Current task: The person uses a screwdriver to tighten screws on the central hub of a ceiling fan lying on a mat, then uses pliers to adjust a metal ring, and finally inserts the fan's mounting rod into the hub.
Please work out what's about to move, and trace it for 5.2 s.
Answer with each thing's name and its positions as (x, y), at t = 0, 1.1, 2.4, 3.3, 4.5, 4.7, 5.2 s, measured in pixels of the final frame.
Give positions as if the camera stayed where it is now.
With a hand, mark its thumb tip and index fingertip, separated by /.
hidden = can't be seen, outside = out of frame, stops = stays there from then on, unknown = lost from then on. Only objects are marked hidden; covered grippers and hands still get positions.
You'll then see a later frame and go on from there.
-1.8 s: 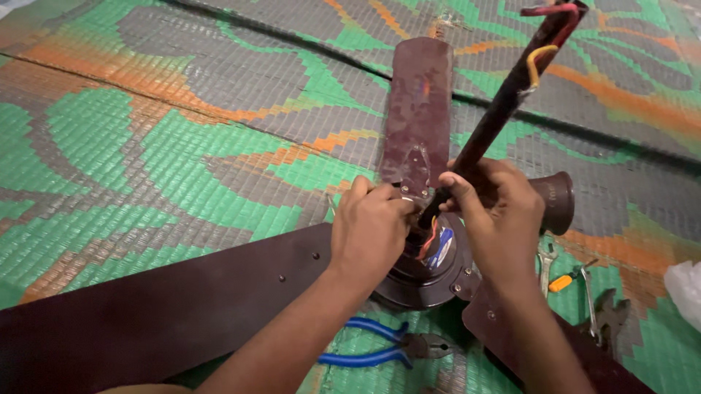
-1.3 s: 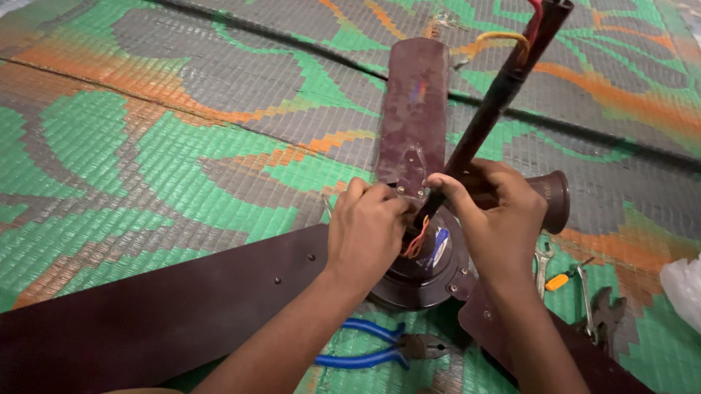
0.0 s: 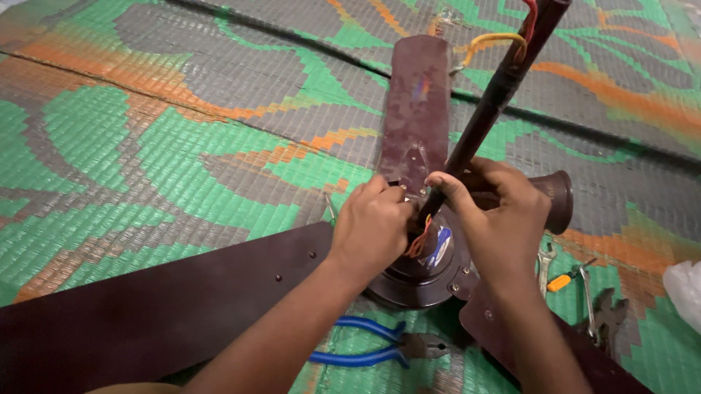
small metal bolt: hidden (421, 195) (409, 209) (409, 208) hidden hidden hidden
left hand: (401, 217)/(411, 214) (406, 214)/(424, 191) (396, 212)/(404, 192) (404, 208)/(407, 201) (401, 214)/(419, 201) (408, 208)/(424, 193) (404, 214)/(427, 197)

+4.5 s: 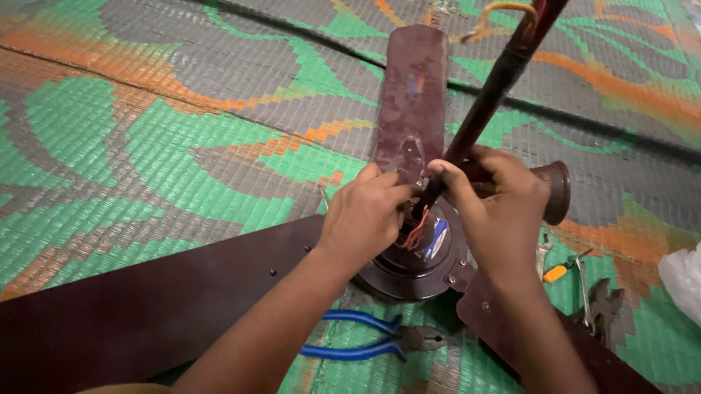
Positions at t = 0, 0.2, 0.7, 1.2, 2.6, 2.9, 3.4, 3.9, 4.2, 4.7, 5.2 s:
dark fan mounting rod with wires: (489, 98) (491, 95) (488, 95) (480, 98) (480, 97) (481, 95) (488, 97) (493, 94) (490, 95) (503, 99) (505, 99)
small metal bolt: hidden hidden hidden hidden hidden hidden hidden hidden (382, 173) (385, 176) (390, 192)
left hand: (397, 208)/(415, 194) (404, 202)/(420, 186) (401, 208)/(423, 191) (394, 201)/(401, 194) (397, 206)/(408, 191) (396, 208)/(404, 197) (398, 203)/(397, 197) (395, 207)/(393, 196) (371, 173)/(373, 162) (381, 183)/(379, 184) (389, 205)/(379, 196)
right hand: (437, 165)/(460, 155) (435, 163)/(460, 154) (435, 166)/(457, 151) (431, 166)/(454, 152) (431, 162)/(456, 152) (430, 163)/(457, 151) (432, 163)/(459, 155) (432, 163)/(457, 153) (433, 165)/(456, 157) (447, 172)/(456, 163) (450, 171)/(453, 158)

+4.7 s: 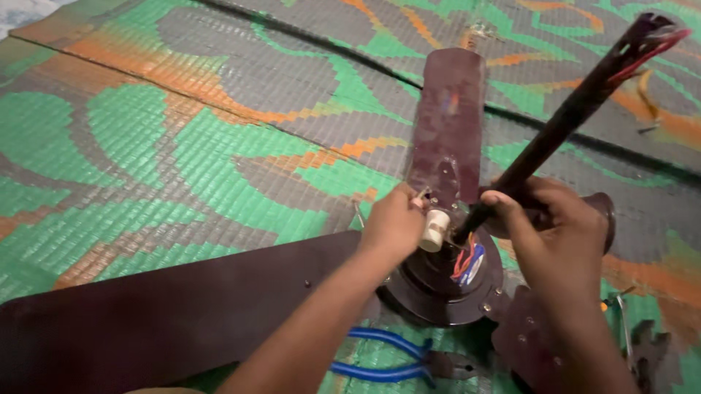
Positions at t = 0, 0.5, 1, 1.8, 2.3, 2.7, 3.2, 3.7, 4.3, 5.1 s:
dark fan mounting rod with wires: (556, 129) (559, 129) (568, 154) (572, 153) (576, 148) (569, 151) (570, 157) (566, 166) (573, 159) (576, 152)
small metal bolt: (422, 195) (426, 210) (443, 219) (439, 218) (453, 222) (455, 227) (448, 222) (452, 232) (454, 236) (461, 231)
left hand: (418, 201)/(415, 202) (424, 224)/(414, 213) (452, 233)/(434, 231) (440, 228)/(432, 224) (444, 227)/(447, 217) (445, 229)/(452, 218) (439, 225)/(441, 215) (442, 234)/(444, 223) (446, 239)/(447, 230) (451, 232)/(451, 223)
right hand: (494, 197)/(502, 188) (496, 196)/(498, 182) (519, 205)/(519, 187) (512, 211)/(515, 194) (510, 210)/(516, 194) (509, 206)/(515, 191) (514, 210)/(519, 194) (518, 207)/(530, 193) (522, 207)/(529, 195) (513, 205)/(524, 196)

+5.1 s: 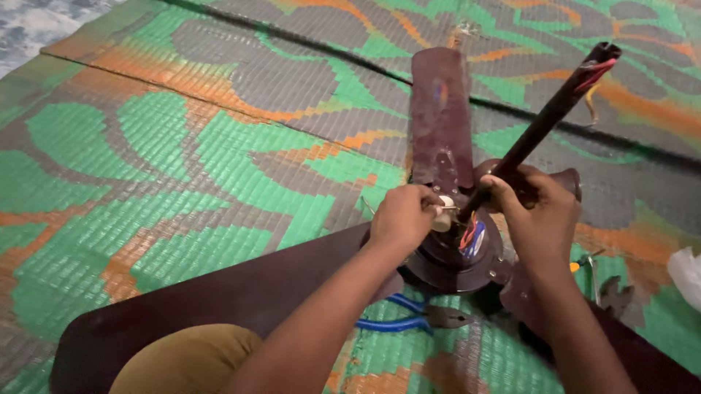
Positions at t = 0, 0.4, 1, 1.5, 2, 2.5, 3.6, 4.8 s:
left hand: (439, 209)/(439, 202) (440, 215)/(442, 206) (442, 223)/(443, 210) (443, 219)/(453, 207) (440, 219)/(466, 192) (449, 209)/(454, 191) (448, 214)/(452, 200) (446, 211)/(441, 202)

